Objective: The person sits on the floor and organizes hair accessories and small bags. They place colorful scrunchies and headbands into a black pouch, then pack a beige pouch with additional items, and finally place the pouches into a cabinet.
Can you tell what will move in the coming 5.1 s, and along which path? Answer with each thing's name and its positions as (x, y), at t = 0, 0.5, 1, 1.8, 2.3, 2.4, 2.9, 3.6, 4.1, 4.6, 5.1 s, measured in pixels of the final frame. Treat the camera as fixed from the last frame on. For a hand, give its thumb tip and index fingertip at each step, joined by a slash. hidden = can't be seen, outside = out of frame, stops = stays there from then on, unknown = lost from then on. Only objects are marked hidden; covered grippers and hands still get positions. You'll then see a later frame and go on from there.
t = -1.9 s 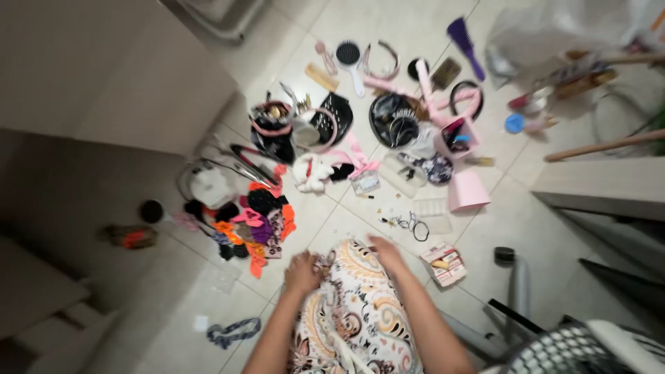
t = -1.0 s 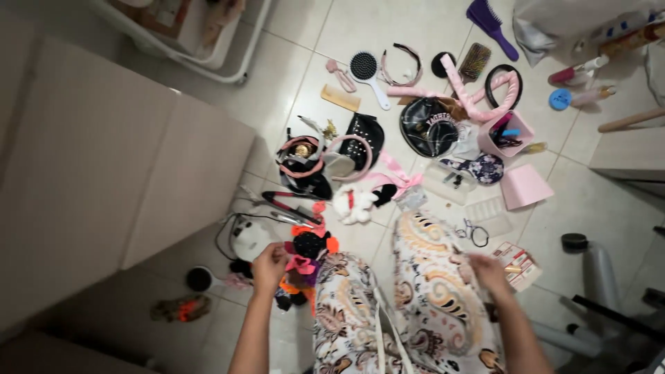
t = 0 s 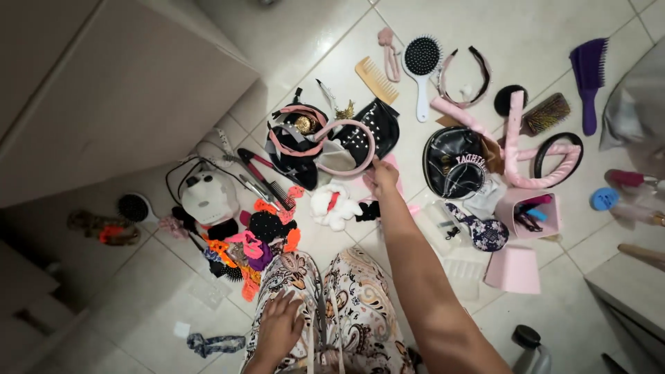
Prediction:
black studded zip pouch: (372, 130) (379, 322) outside outside outside outside outside (103, 373) (108, 360) (108, 352) (97, 357)
neon orange bow scrunchie: (292, 240) (292, 240) (292, 240) (292, 240) (292, 240) (292, 240) (292, 240) (217, 306) (210, 309) (211, 305) (208, 311)
black dotted scrunchie: (267, 225) (267, 225) (267, 225) (267, 225) (267, 225) (267, 225) (267, 225) (267, 225) (246, 233) (236, 269) (236, 269)
left hand: (301, 319)/(300, 300) (332, 265)/(313, 232) (304, 360)/(300, 321) outside outside/(227, 363) outside/(229, 366) (247, 351)/(242, 337) (237, 325)/(208, 308) (224, 342)/(195, 326) (226, 345)/(197, 332) (226, 344)/(196, 336)
right hand: (374, 155)/(375, 162) (373, 279)/(388, 275) outside/(347, 370) outside/(322, 368) (291, 356)/(292, 337) (300, 351)/(299, 332) (317, 262)/(322, 249) (230, 307)/(230, 299) (265, 225)/(265, 225) (279, 214)/(290, 213) (281, 228)/(279, 216)

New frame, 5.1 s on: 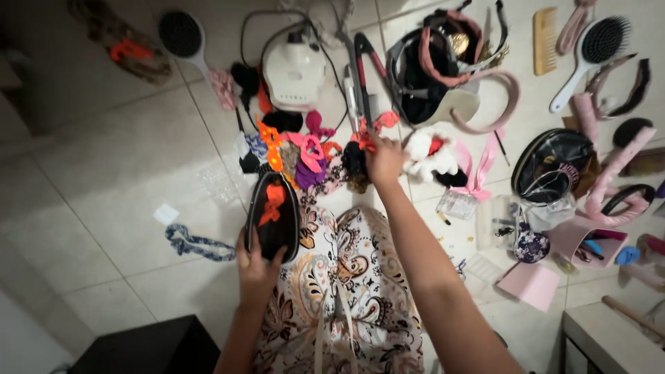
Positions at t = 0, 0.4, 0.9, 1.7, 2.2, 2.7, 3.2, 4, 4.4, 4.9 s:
black studded zip pouch: (273, 217) (269, 219) (256, 221) (210, 233) (223, 234) (224, 249) (203, 243) (221, 230) (226, 225) (261, 211)
coral patterned bow scrunchie: (374, 131) (376, 169) (259, 215) (217, 227) (231, 230) hidden hidden hidden hidden hidden
hot pink bow scrunchie: (306, 149) (306, 149) (306, 149) (347, 152) (367, 211) (227, 253) (205, 255) hidden hidden hidden
orange patterned bow scrunchie: (288, 188) (288, 188) (288, 188) (288, 188) (288, 188) (288, 188) (310, 199) (225, 237) (226, 231) hidden
orange floral and blue scrunchies: (266, 144) (266, 144) (266, 144) (266, 144) (266, 144) (266, 144) (266, 144) (266, 144) (286, 146) (255, 226)
left hand: (284, 248)/(255, 227) (282, 254)/(262, 237) (262, 255)/(233, 236) (224, 262)/(189, 249) (237, 261)/(202, 245) (242, 283)/(206, 269) (221, 271)/(181, 259) (231, 262)/(199, 242) (229, 253)/(205, 236) (257, 251)/(239, 223)
right hand: (370, 149)/(374, 135) (375, 178)/(383, 167) (271, 241)/(262, 230) (349, 162)/(354, 151) (356, 202)/(361, 189) (233, 258)/(229, 230) (307, 203)/(313, 197) (232, 252)/(229, 243) (293, 166)/(285, 151) (263, 230)/(258, 215)

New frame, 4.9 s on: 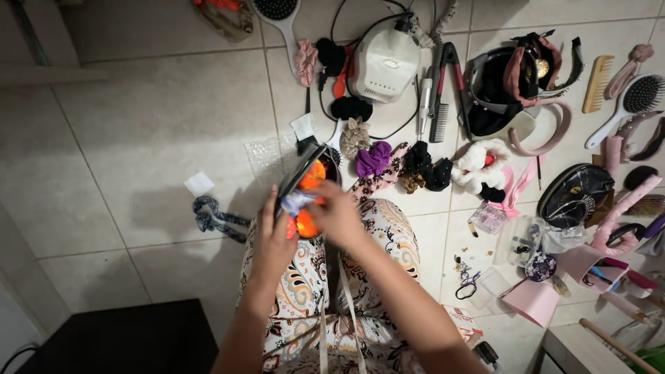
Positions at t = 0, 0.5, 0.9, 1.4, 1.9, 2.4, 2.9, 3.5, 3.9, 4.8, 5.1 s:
black studded zip pouch: (310, 187) (268, 175) (272, 169) (266, 168) (258, 170) (259, 176) (251, 169) (322, 173) (401, 197) (393, 204) (401, 220)
orange floral and blue scrunchies: (303, 202) (264, 178) (267, 169) (259, 167) (239, 173) (233, 187) (221, 177) (320, 206) hidden hidden hidden
beige scrunchie: (355, 136) (356, 134) (343, 101) (335, 111) (311, 64) (254, 10) (335, 76) (407, 201) hidden hidden hidden
pale pink satin scrunchie: (306, 61) (306, 61) (306, 61) (306, 61) (316, 36) outside (336, 65) (387, 151) (416, 200) (399, 213) (410, 236)
bright orange scrunchie: (218, 3) (218, 3) (218, 3) (218, 3) (218, 3) outside (321, 52) (396, 178) (400, 189) (406, 208) (420, 235)
left hand: (297, 229)/(287, 196) (270, 212)/(246, 188) (275, 208)/(251, 183) (271, 205)/(247, 182) (269, 207)/(240, 188) (269, 209)/(244, 190) (264, 204)/(232, 183) (320, 214)/(315, 194) (383, 244)/(384, 221) (362, 239)/(368, 223) (365, 243)/(374, 228)
right hand: (310, 207)/(306, 191) (351, 139)/(361, 114) (350, 104)/(348, 87) (341, 110)/(344, 88) (338, 56)/(337, 41) outside (360, 66)/(361, 47) (408, 174)/(400, 174) (392, 195)/(408, 188) (371, 236)/(370, 222) (388, 256)/(389, 244)

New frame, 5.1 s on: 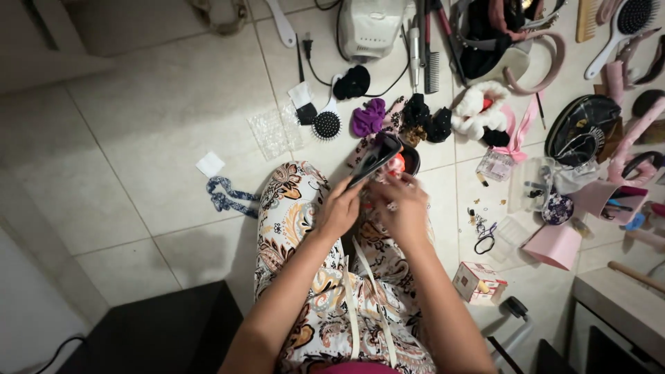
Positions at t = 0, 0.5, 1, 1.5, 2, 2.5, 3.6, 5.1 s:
black studded zip pouch: (384, 161) (409, 175) (413, 151) (421, 147) (431, 148) (431, 148) (416, 153) (421, 154)
beige scrunchie: hidden (393, 180) (399, 163) (406, 159) hidden hidden hidden hidden
pale pink satin scrunchie: (391, 169) (419, 176) (416, 155) (422, 154) (429, 156) (429, 156) hidden hidden
bright orange scrunchie: (396, 161) (429, 160) (426, 141) (433, 141) (435, 146) (435, 146) hidden hidden
purple fabric hair band: (368, 117) (368, 117) (368, 117) (355, 118) (413, 170) (429, 181) (421, 146) (429, 148)
black velvet scrunchie: (351, 82) (351, 82) (342, 70) (355, 101) hidden hidden hidden hidden
left hand: (356, 195)/(362, 178) (379, 185)/(386, 187) (335, 104)/(334, 102) (353, 124)/(343, 120) (415, 174)/(412, 173) (402, 175)/(387, 188) (383, 191)/(387, 188) (400, 168)/(409, 156)
right hand: (376, 198)/(375, 185) (417, 186)/(423, 175) (418, 166)/(424, 154) (422, 162)/(451, 149) (414, 175)/(411, 167) (470, 168)/(454, 179) (396, 171)/(402, 146) (439, 167)/(419, 156)

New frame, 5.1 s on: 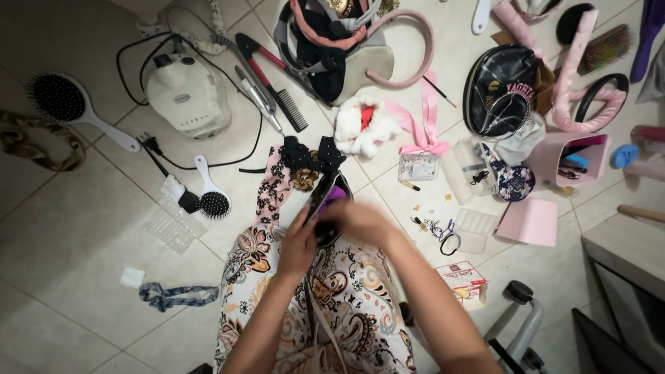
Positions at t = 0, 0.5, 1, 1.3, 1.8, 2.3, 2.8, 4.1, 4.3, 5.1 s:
purple fabric hair band: (334, 198) (338, 204) (338, 203) (335, 203) (326, 210) (326, 212) hidden (338, 211) stops
white fluffy headband: (365, 124) (380, 131) (435, 81) stops
small red hair tie: (367, 116) (367, 116) (348, 140) (356, 183) (327, 204) (329, 206) hidden hidden hidden (332, 214)
black fabric swim cap: (317, 64) (317, 64) (317, 64) (317, 64) (317, 64) (373, 106) (386, 199) (309, 182) (315, 190) (248, 167)
left hand: (312, 229)/(319, 212) (320, 227)/(323, 218) (317, 232)/(322, 221) (316, 243)/(322, 232) (328, 241)/(317, 216) (327, 242)/(331, 218) (334, 200)/(331, 182) (308, 227)/(305, 215) (314, 246)/(314, 234) (257, 211)/(234, 169)
right hand: (344, 222)/(321, 217) (380, 164)/(387, 149) (347, 164)/(344, 137) (363, 180)/(361, 177) (322, 162)/(339, 168) (404, 126)/(390, 107) (405, 167)/(391, 159) (314, 216)/(308, 210) (307, 197)/(307, 182) (388, 230)/(354, 202)

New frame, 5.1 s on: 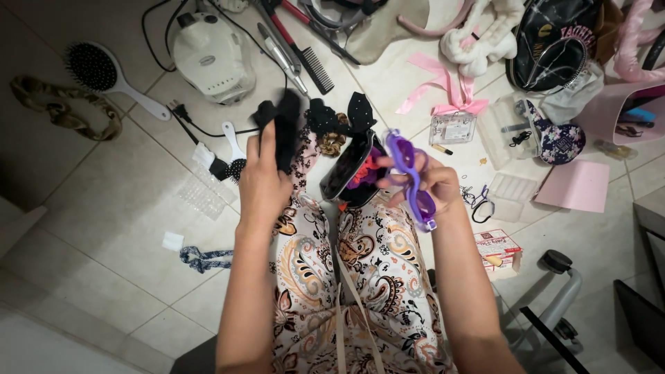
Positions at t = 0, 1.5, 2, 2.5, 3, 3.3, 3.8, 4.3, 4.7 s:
black fabric swim cap: (281, 125) (384, 231) (388, 246) (423, 269) (387, 286) (371, 332) (346, 348) (406, 203) (394, 204)
purple swim goggles: (409, 180) (501, 162) (519, 182) (459, 296) (403, 360) (395, 372) outside hidden hidden
left hand: (292, 165)/(270, 119) (389, 246)/(393, 237) (395, 284)/(398, 264) (427, 336)/(434, 254) (407, 372)/(409, 304) outside outside (380, 302)/(369, 289) (352, 248)/(361, 256)
right hand: (428, 185)/(391, 158) (508, 142)/(522, 148) (534, 159)/(539, 152) (466, 315)/(433, 278) (412, 324)/(383, 284) (374, 344)/(354, 332) outside (447, 167)/(439, 167) (451, 200)/(422, 209)

